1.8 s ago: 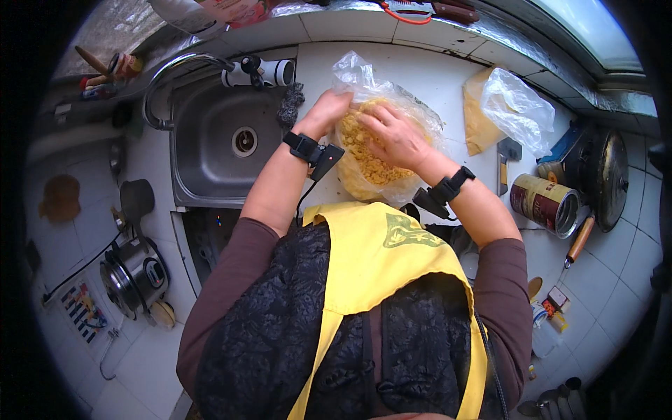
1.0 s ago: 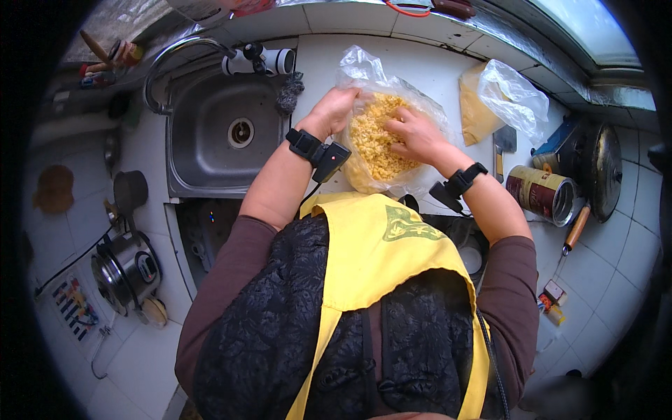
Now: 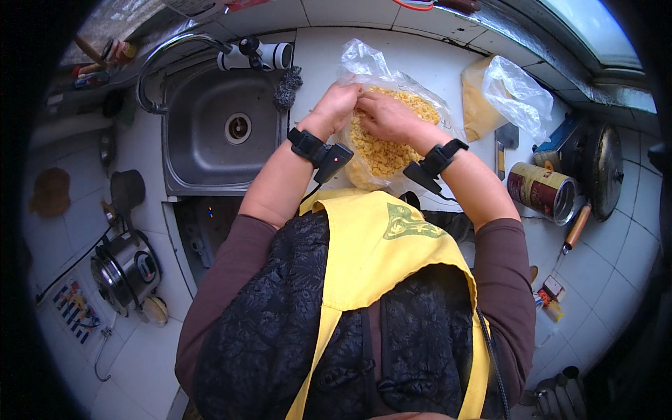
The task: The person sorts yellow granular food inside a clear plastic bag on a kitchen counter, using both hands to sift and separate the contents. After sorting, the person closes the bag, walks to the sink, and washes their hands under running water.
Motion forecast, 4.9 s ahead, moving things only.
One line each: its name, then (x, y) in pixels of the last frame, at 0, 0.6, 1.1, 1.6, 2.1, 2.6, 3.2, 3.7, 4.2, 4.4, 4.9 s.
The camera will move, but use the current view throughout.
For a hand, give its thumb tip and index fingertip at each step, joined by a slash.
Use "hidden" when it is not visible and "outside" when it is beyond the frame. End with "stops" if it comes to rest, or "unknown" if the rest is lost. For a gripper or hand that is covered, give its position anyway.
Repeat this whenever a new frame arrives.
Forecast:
clear plastic bag of coarse yellow granules: (390, 129) (387, 128) (385, 126) (383, 126) (380, 123) (380, 122) (382, 122) (381, 121) (379, 116) stops
left hand: (361, 84)/(369, 82) (357, 82)/(365, 77) (353, 82)/(361, 77) (355, 85)/(360, 86) (353, 84)/(360, 86) (334, 74)/(344, 71) (328, 73)/(337, 69) (328, 77)/(339, 75) (331, 80)/(339, 77) (331, 80)/(339, 76) (329, 73)/(340, 71)
right hand: (362, 119)/(358, 107) (356, 132)/(352, 121) (347, 138)/(354, 128) (388, 137)/(382, 122) (381, 119)/(368, 113) (373, 110)/(376, 100) (332, 107)/(337, 91) (371, 137)/(363, 128) (355, 128)/(351, 124) (348, 118)/(349, 117) (379, 107)/(371, 98)

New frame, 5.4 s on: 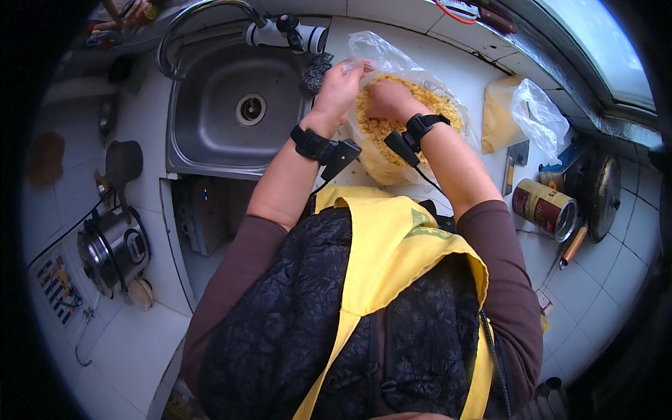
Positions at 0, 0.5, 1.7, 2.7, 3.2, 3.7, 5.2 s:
right hand: (372, 113)/(369, 99) (404, 143)/(392, 131) (400, 92)/(398, 80) (390, 90)/(392, 81) (362, 105)/(369, 102) (396, 143)/(383, 133) (396, 113)/(401, 75)

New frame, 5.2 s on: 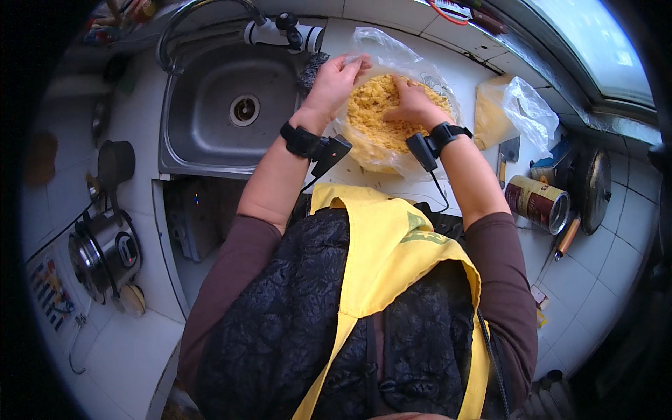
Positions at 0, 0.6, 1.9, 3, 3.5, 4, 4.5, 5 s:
right hand: (390, 112)/(395, 75) (379, 122)/(376, 109) (393, 81)/(389, 82) (388, 111)/(395, 95) (344, 105)/(352, 95) (394, 97)/(391, 84) (356, 113)/(354, 98) (373, 114)/(356, 102)

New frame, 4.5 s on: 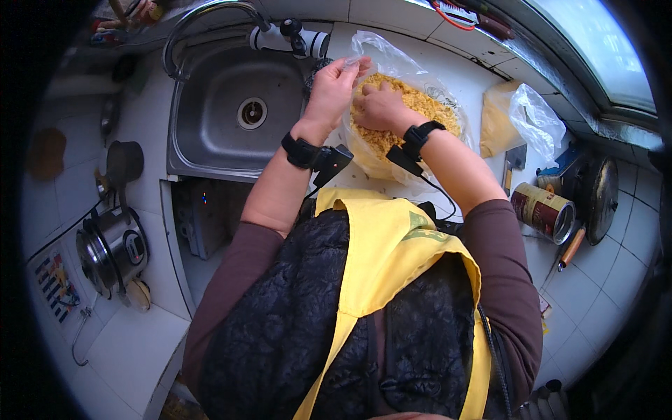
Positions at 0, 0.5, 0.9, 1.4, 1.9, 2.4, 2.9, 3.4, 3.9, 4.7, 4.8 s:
left hand: (356, 63)/(369, 59) (357, 69)/(370, 64) (356, 70)/(370, 65) (356, 64)/(371, 60) (357, 63)/(371, 58) (354, 64)/(368, 60) (355, 65)/(368, 62) (355, 70)/(368, 67) (366, 72)/(378, 70) (363, 78)/(364, 72) (364, 84)/(362, 77)
right hand: (362, 119)/(360, 103) (378, 120)/(362, 108) (365, 99)/(353, 89) (388, 122)/(389, 101) (362, 80)/(371, 77) (349, 100)/(350, 98) (359, 132)/(360, 121) (406, 133)/(394, 120) (377, 107)/(373, 103) (386, 84)/(388, 76) (378, 88)/(383, 78)

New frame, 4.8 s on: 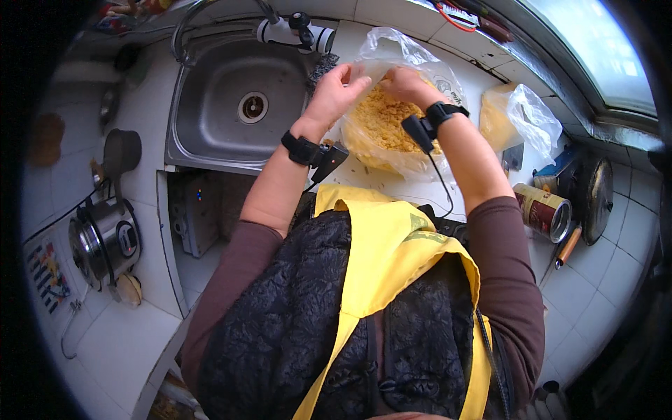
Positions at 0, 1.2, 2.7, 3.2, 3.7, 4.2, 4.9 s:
left hand: (367, 79)/(366, 72) (356, 81)/(355, 82) (370, 64)/(370, 66) (373, 64)/(374, 65) (367, 61)/(370, 62) (368, 62)/(372, 63) (370, 68)/(374, 67)
right hand: (380, 85)/(385, 77) (383, 95)/(383, 91) (380, 116)/(372, 101) (417, 108)/(414, 87) (368, 120)/(359, 95) (418, 106)/(413, 86) (384, 89)/(391, 81)

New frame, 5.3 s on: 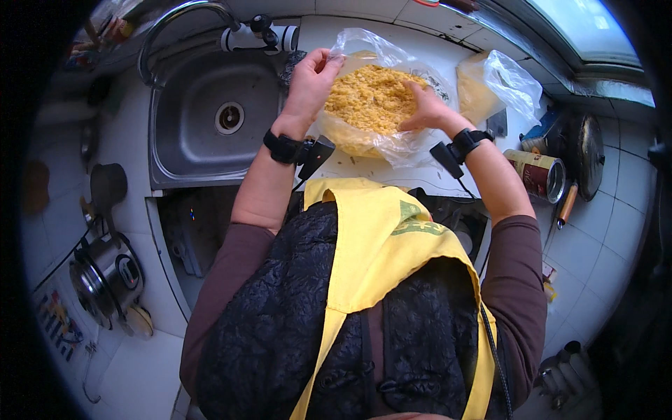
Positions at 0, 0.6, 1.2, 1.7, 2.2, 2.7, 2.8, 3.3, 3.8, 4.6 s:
left hand: (342, 59)/(345, 59) (338, 58)/(341, 57) (329, 56)/(332, 55) (329, 57)/(331, 57) (331, 58)/(334, 58) (329, 58)/(333, 58) (330, 57)/(334, 58) (334, 57)/(338, 57) (333, 59)/(337, 58) (329, 60)/(333, 59)
right hand: (403, 127)/(407, 84) (381, 84)/(386, 65) (380, 96)/(380, 86) (344, 121)/(333, 113) (391, 94)/(385, 79) (370, 97)/(367, 93) (381, 88)/(382, 86) (372, 127)/(361, 99) (372, 73)/(378, 74) (386, 100)/(374, 81)

